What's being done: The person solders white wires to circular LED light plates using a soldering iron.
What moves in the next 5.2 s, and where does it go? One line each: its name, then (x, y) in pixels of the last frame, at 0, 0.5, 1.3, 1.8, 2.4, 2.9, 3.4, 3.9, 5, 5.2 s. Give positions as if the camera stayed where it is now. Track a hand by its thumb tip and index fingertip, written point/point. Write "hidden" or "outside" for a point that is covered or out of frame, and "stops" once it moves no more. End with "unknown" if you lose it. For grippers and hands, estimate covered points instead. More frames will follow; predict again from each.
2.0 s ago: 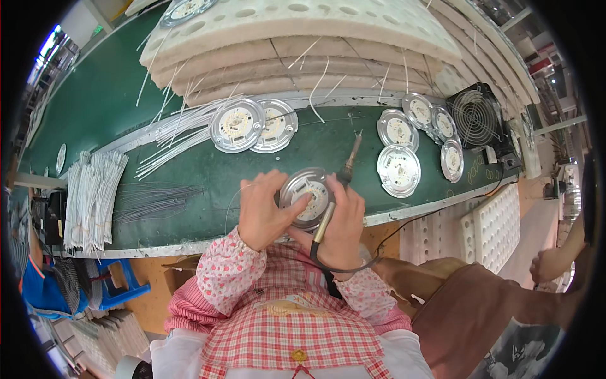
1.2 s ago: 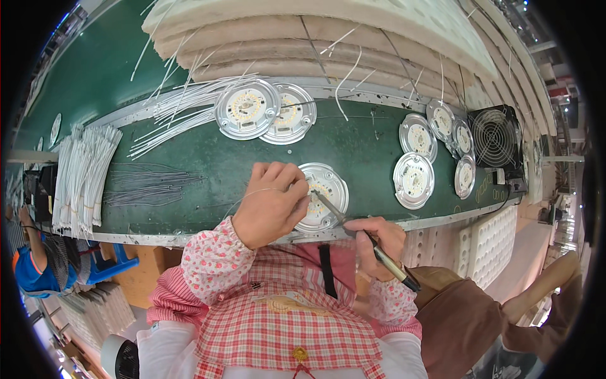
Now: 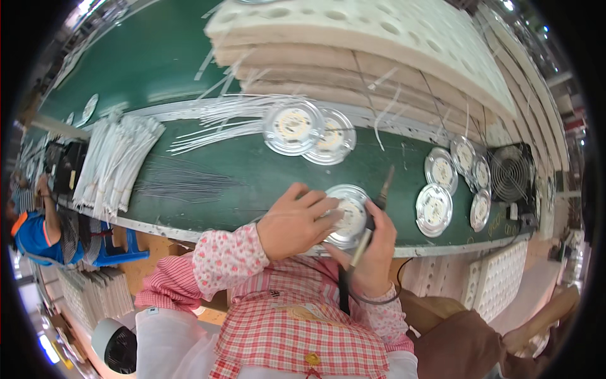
soldering iron: (373, 220) (395, 257) (397, 227) (407, 227) (393, 217) (393, 264) (386, 261) (401, 256) (420, 234) (432, 240)
round LED plate: (345, 216) (372, 241) (373, 216) (361, 230) (358, 215) (356, 214) (356, 214) (353, 214) (382, 212) (397, 215)
white wire: hidden (216, 140) (305, 203) (294, 212) (282, 207) (284, 199) (283, 199) (280, 200) (293, 197) hidden
thin solder wire: (279, 214) (288, 212) (304, 208) (299, 197) (300, 187) (308, 191) (312, 194) (291, 212) hidden hidden
left hand: (317, 220)/(335, 206) (226, 140)/(223, 134) (359, 224)/(365, 218) (345, 228)/(353, 220) (357, 212)/(344, 199) (341, 216)/(344, 210) (347, 212)/(350, 207) (324, 221)/(353, 207) (349, 203)/(370, 203) (364, 211)/(393, 206)
right hand: (329, 247)/(370, 207) (376, 262)/(383, 250) (374, 233)/(394, 215) (344, 260)/(399, 214) (342, 239)/(395, 202) (385, 252)/(387, 239) (380, 254)/(377, 245) (391, 246)/(389, 235) (379, 233)/(424, 219) (390, 239)/(437, 224)

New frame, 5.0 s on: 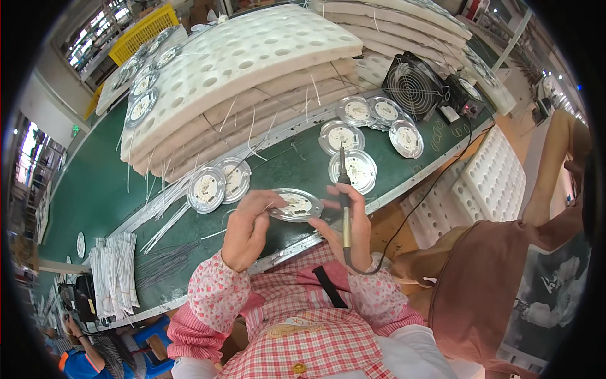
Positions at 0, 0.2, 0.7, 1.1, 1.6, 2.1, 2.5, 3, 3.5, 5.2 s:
soldering iron: (345, 199) (355, 197) (357, 194) (365, 189) (340, 209) (289, 202) (315, 52) (249, 5) outside (331, 195)
round LED plate: (294, 205) (295, 199) (168, 59) (171, 68) (171, 68) (171, 68) (171, 68) (171, 68) (171, 68) hidden
round LED plate: (206, 189) (206, 189) (206, 189) (206, 189) (210, 180) (193, 186) (228, 95) (188, 93) (179, 96) (179, 96)
round LED plate: (232, 179) (232, 179) (232, 179) (232, 179) (232, 179) (226, 134) (222, 63) (212, 15) (182, 44) hidden
round LED plate: (353, 171) (353, 171) (353, 171) (353, 171) (353, 171) (353, 171) (353, 171) (353, 171) (353, 171) (316, 199)
thin solder wire: hidden hidden hidden hidden hidden hidden hidden hidden (231, 135) (168, 252)
left hand: (263, 214)/(280, 204) (270, 213)/(283, 195) (163, 71)/(165, 63) (171, 160)/(170, 151) (221, 201)/(207, 178) (195, 199)/(198, 178) (228, 133)/(237, 87) (204, 112)/(195, 92) (278, 130)/(278, 124) (196, 246)/(193, 241)
right hand: (308, 222)/(339, 185) (316, 220)/(350, 181) (337, 211)/(354, 185) (353, 193)/(357, 178) (328, 216)/(328, 200) (274, 203)/(279, 182) (296, 62)/(303, 29) (239, 8)/outside (257, 1)/outside (313, 227)/(313, 191)

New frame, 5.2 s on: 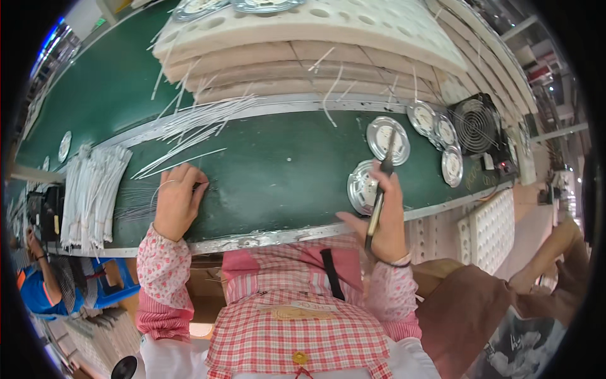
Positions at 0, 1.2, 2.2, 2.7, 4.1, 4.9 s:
soldering iron: (381, 189) (366, 198) (345, 184) (371, 224) (380, 217) (377, 215)
round LED plate: (369, 188) (348, 197) (316, 192) (319, 191) (317, 190) (350, 195)
white wire: (184, 161) (184, 161) (184, 161) (184, 161) (184, 161) (252, 169)
thin gray wire: (180, 191) (288, 199) (254, 195) (240, 193) (248, 191) hidden
thin solder wire: (165, 183) (268, 192) (250, 185) (249, 188) (252, 209) (221, 161)
left hand: (201, 184)/(200, 179) (327, 209)/(332, 202) (316, 197)/(300, 190) (297, 201)/(293, 200) (287, 210)/(312, 186) (272, 168)/(270, 161)
right hand: (345, 211)/(368, 178) (360, 224)/(353, 173) (300, 217)/(333, 172) (359, 220)/(357, 209) (366, 212)/(358, 205) (353, 214)/(364, 197)

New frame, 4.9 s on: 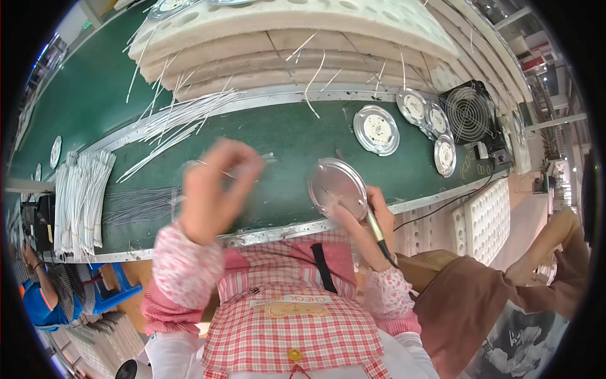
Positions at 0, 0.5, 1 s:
soldering iron: (367, 210) (361, 197) (361, 183)
round LED plate: (337, 190) (334, 191) (318, 202)
white wire: (232, 169) (262, 203) (243, 210)
thin solder wire: (199, 163) (263, 198) (253, 185)
left hand: (252, 167)/(251, 159) (318, 204)/(322, 197) (300, 207)/(305, 197)
right hand: (341, 210)/(353, 192) (338, 205)/(354, 185) (315, 238)/(354, 167)

